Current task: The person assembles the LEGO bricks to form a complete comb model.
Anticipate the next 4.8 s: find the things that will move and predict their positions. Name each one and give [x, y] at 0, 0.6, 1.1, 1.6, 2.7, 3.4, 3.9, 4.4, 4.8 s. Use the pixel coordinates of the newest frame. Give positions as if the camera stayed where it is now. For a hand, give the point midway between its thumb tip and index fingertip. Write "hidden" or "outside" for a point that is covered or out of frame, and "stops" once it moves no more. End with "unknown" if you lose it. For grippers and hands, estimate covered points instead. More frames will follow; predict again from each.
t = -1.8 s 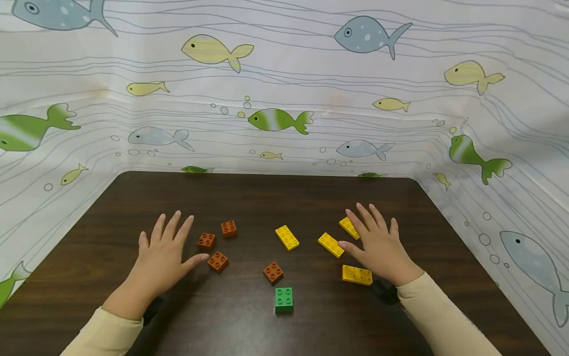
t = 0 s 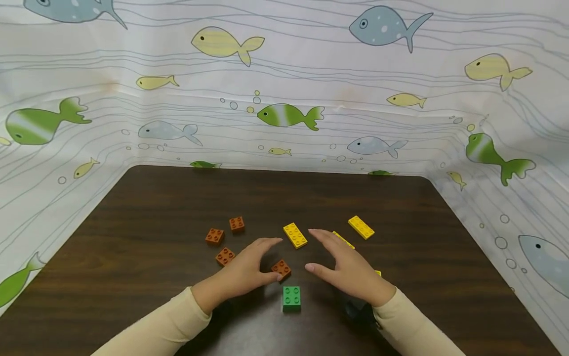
brown 2x2 brick: [281, 270] [281, 270] [281, 269] [280, 269] [278, 258] [282, 275] [288, 291] stops
left hand: [277, 259] [280, 270] [279, 275] [278, 276] [275, 265] [280, 283] [287, 300] stops
right hand: [302, 250] [292, 272] [289, 290] [286, 300] [288, 302] stops

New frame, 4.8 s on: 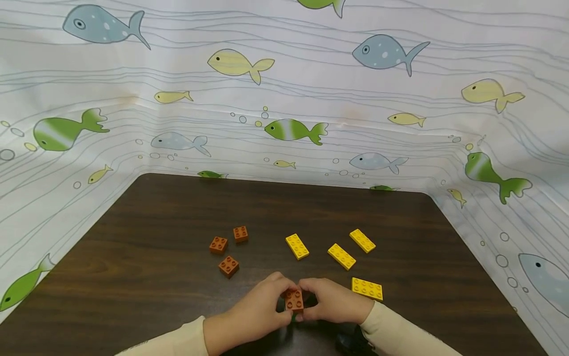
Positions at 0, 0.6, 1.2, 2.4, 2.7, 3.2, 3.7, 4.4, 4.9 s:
right hand: [290, 314] [288, 312] [288, 313] [287, 306] [289, 303] [290, 305] [290, 306] [313, 283] [347, 284]

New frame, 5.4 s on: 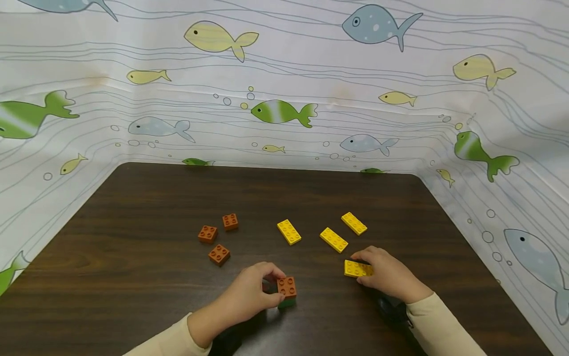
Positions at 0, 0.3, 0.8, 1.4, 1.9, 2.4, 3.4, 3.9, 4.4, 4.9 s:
yellow 2x4 plate: [358, 269] [357, 268] [342, 263] [318, 269] [303, 279] [297, 286] stops
left hand: [282, 292] [283, 293] [283, 293] [282, 293] [282, 292] [282, 293] [283, 289] [282, 290] [282, 290] [252, 261]
right hand: [351, 274] [349, 273] [335, 267] [312, 273] [295, 283] [288, 290] stops

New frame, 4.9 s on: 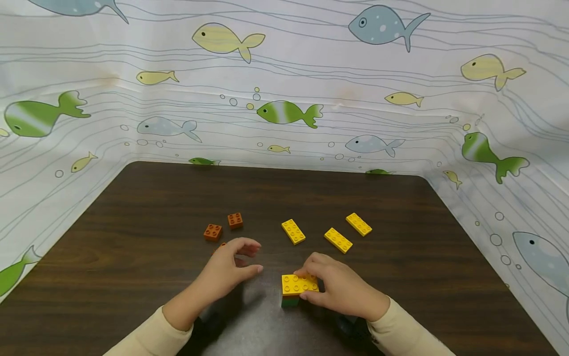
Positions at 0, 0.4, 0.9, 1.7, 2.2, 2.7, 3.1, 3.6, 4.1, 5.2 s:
brown 2x2 brick: [224, 253] [224, 253] [224, 253] [224, 253] [225, 253] [226, 250] [239, 246] [267, 260] [285, 277] [290, 283]
left hand: [256, 259] [227, 240] [221, 245] [221, 255] [222, 256] [223, 252] [238, 249] [265, 263] [284, 281] [292, 288]

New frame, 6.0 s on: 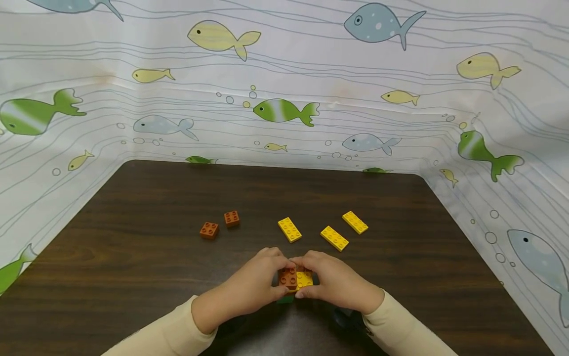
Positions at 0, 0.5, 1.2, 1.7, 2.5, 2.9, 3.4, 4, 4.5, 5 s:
yellow 2x4 plate: [334, 237] [334, 237] [334, 237] [334, 237] [334, 237] [334, 237] [330, 236] [332, 238] [323, 239] [316, 245]
right hand: [287, 282] [287, 277] [284, 280] [284, 281] [296, 247] [309, 231] [323, 232] [328, 240] [319, 241] [311, 247]

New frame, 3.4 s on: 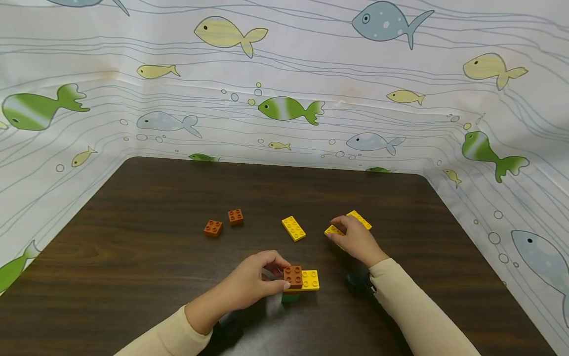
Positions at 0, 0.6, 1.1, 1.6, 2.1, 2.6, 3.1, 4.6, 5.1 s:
yellow 2x4 plate: [336, 234] [338, 237] [329, 238] [323, 244] [312, 257] [306, 268] [304, 273] stops
right hand: [327, 231] [332, 239] [323, 240] [316, 245] [306, 261] [298, 272] [297, 277] stops

